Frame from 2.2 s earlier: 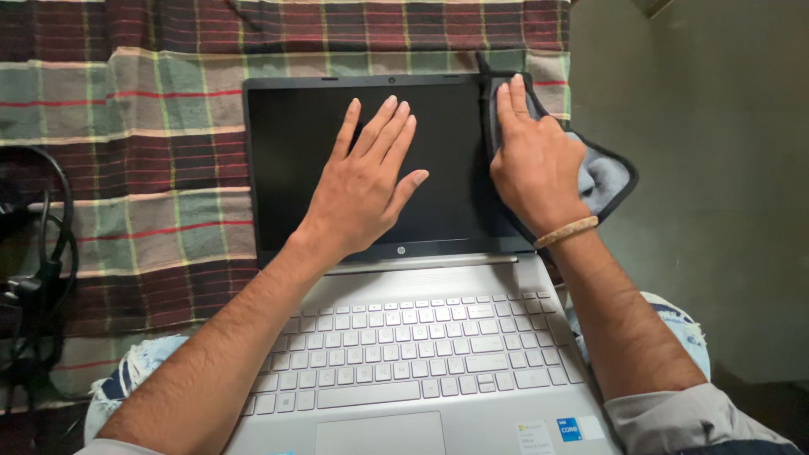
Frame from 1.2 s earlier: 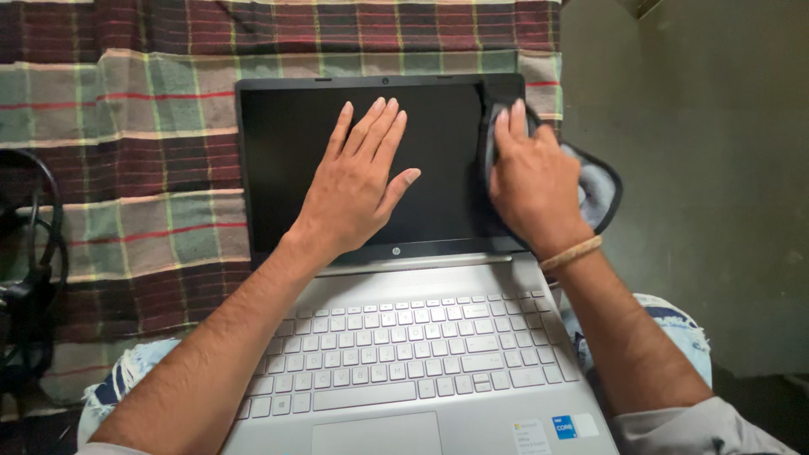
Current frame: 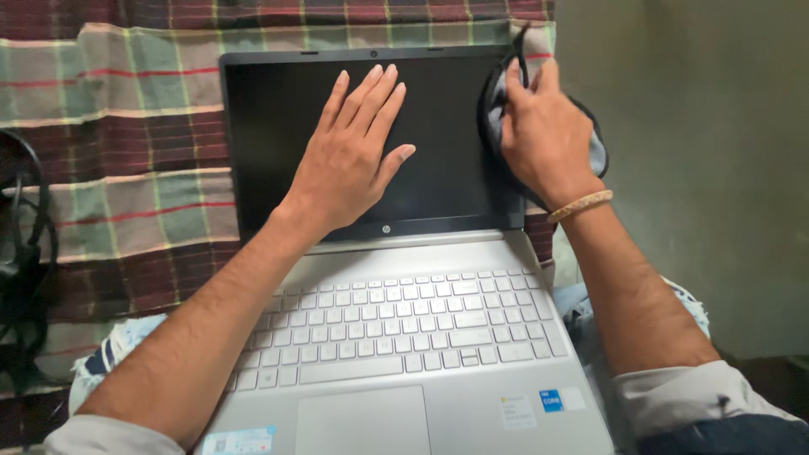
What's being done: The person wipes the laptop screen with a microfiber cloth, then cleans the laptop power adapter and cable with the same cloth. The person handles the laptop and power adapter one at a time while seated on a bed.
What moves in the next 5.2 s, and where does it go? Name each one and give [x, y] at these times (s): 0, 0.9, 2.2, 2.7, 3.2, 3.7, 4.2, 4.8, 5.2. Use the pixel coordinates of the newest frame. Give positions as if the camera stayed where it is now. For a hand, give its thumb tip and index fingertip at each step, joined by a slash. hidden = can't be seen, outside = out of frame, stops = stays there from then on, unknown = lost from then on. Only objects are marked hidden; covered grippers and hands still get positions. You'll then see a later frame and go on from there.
gray and blue microfiber cloth: [546, 126] [559, 190] [560, 220] [807, 359] [617, 351] outside outside outside outside
left hand: [410, 152]/[398, 88] [468, 250]/[442, 186] [471, 257]/[439, 219] [761, 308]/[716, 251] [662, 231]/[631, 196] unknown
right hand: [512, 114]/[510, 68] [474, 248]/[451, 217] [558, 187]/[545, 179] outside [636, 292]/[599, 254] [777, 372]/[750, 302] unknown

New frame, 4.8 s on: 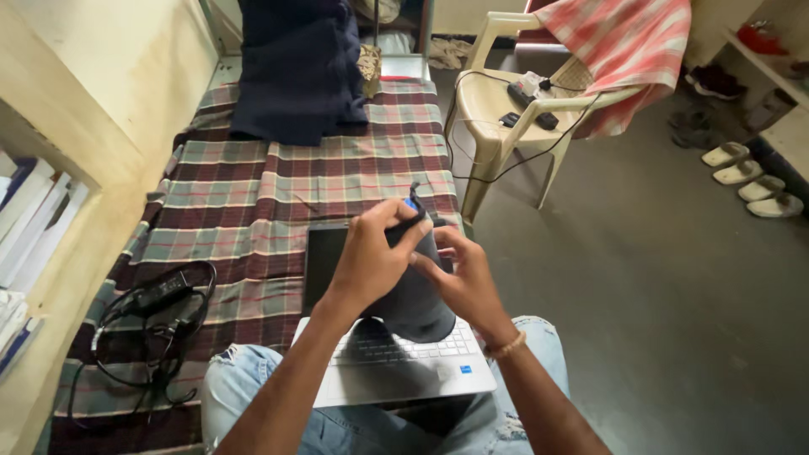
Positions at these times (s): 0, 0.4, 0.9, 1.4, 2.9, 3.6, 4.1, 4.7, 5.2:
gray and blue microfiber cloth: [415, 291] [418, 266] [442, 278] [454, 285] [454, 241] [450, 245] [465, 253] [470, 260] [489, 256]
left hand: [427, 224]/[415, 220] [409, 189]/[400, 201] [438, 238]/[431, 227] [445, 229]/[436, 223] [397, 250]/[392, 227] [386, 243]/[379, 222] [398, 247]/[390, 222] [408, 251]/[392, 227] [421, 262]/[415, 238]
right hand: [413, 259]/[416, 246] [426, 241]/[425, 232] [449, 228]/[445, 206] [466, 225]/[456, 224] [406, 234]/[393, 221] [392, 241]/[384, 230] [413, 240]/[406, 231] [448, 239]/[446, 231] [449, 235]/[446, 223]

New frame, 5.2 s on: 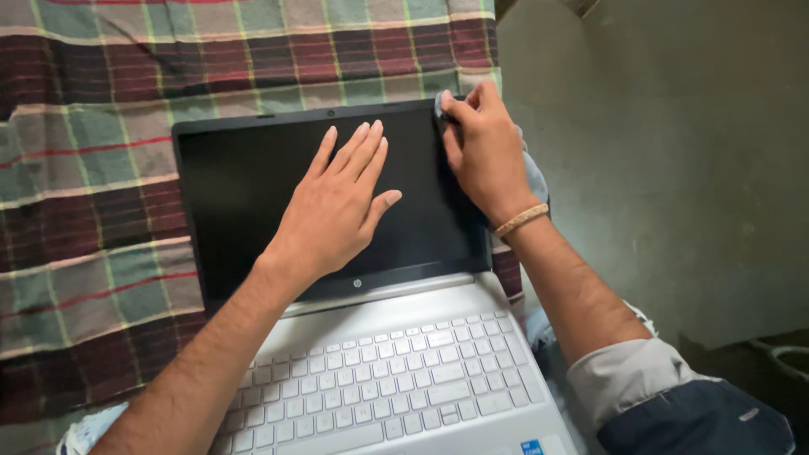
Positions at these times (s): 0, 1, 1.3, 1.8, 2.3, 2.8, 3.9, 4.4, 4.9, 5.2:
gray and blue microfiber cloth: [525, 174] [523, 197] [482, 200] [521, 253] [524, 246] [528, 253] [538, 243] [509, 258] [520, 274] [525, 277]
left hand: [398, 196]/[383, 139] [418, 229]/[400, 170] [414, 225]/[399, 169] [380, 217]/[400, 168] [361, 217]/[399, 170] stops
right hand: [450, 125]/[446, 99] [474, 202]/[471, 185] [473, 185]/[467, 168] [442, 273]/[422, 266] [449, 270]/[437, 259] [416, 275]/[402, 271] [445, 248]/[437, 235] [487, 225]/[481, 209] [504, 245]/[499, 231] [506, 254]/[503, 241]

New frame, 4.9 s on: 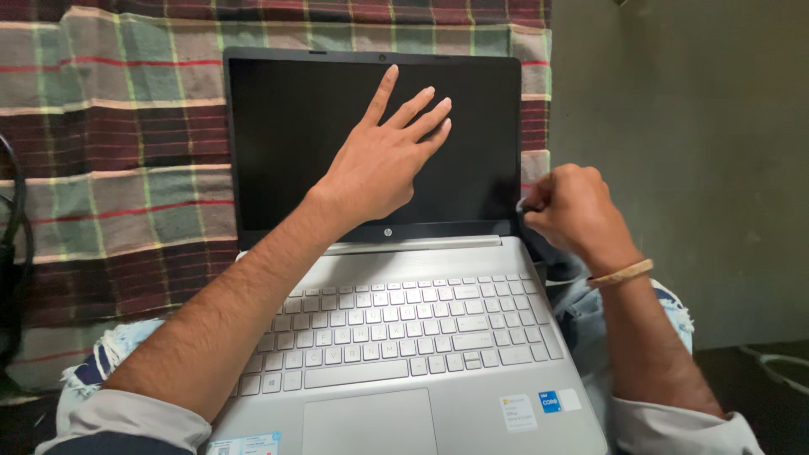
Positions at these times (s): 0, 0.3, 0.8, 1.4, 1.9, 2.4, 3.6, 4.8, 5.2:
gray and blue microfiber cloth: [544, 243] [548, 246] [545, 182] [535, 227] [542, 228] [547, 225] [552, 223] [537, 198] [539, 187]
left hand: [396, 175]/[440, 126] [397, 171]/[441, 125] [397, 169]/[442, 121] [399, 174]/[442, 123] [397, 172]/[439, 125] [399, 170]/[440, 123] [399, 171]/[441, 122] [405, 168]/[440, 124] [414, 167]/[440, 122]
right hand: [531, 213]/[527, 199] [533, 222]/[531, 209] [543, 130]/[538, 121] [528, 209]/[528, 194] [536, 192]/[538, 176] [525, 175]/[534, 163] [546, 162]/[556, 158] [532, 194]/[526, 176] [533, 184]/[532, 169]

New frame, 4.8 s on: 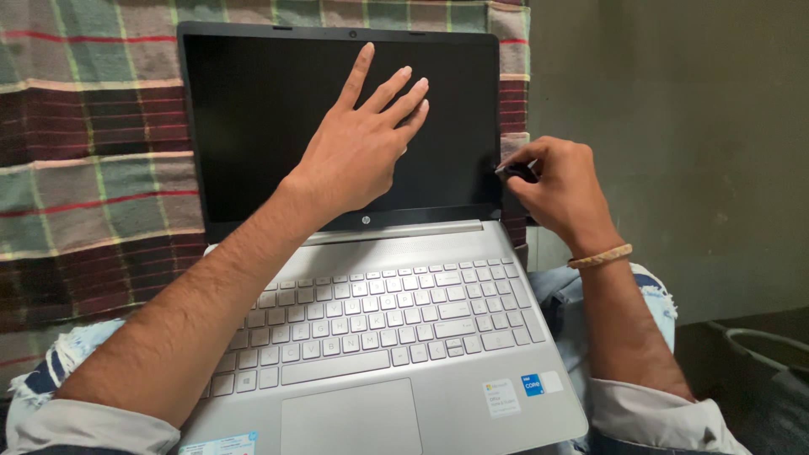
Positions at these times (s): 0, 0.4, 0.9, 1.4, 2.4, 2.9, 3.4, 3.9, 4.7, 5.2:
gray and blue microfiber cloth: [517, 181] [520, 170] [524, 196] stops
left hand: [382, 152]/[417, 106] [392, 152]/[417, 103] [398, 154]/[418, 104] [401, 157]/[418, 105] stops
right hand: [513, 177]/[506, 159] [513, 167]/[512, 152] [504, 156]/[514, 152] [504, 162]/[507, 160] [503, 163]/[510, 163] [502, 162]/[510, 162] [504, 166]/[512, 168] [503, 163]/[511, 166] [506, 159]/[511, 161] [502, 166]/[512, 168]

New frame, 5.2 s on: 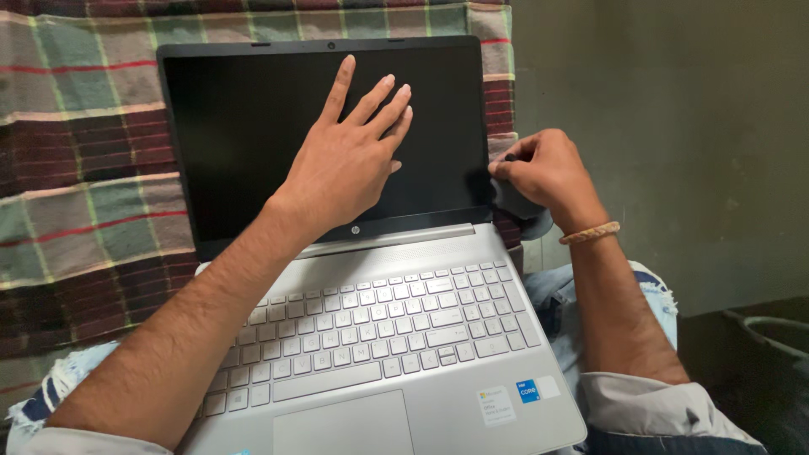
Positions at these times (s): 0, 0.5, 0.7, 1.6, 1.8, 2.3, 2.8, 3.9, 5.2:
gray and blue microfiber cloth: [518, 200] [519, 202] [518, 203] [506, 166] [514, 195] [511, 203] [510, 208] [547, 194] [565, 222]
left hand: [394, 166]/[403, 112] [393, 166]/[402, 112] [393, 167]/[404, 111] [393, 165]/[404, 109] [394, 168]/[405, 110] [395, 168]/[402, 111] [397, 169]/[402, 109] [421, 212]/[431, 170] [467, 264]/[448, 239]
right hand: [493, 166]/[504, 168] [494, 171]/[505, 171] [494, 168]/[505, 170] [501, 158]/[496, 143] [509, 197]/[498, 188] [506, 177]/[497, 167] [511, 193]/[499, 185] [484, 213]/[466, 199] [476, 209]/[475, 200]

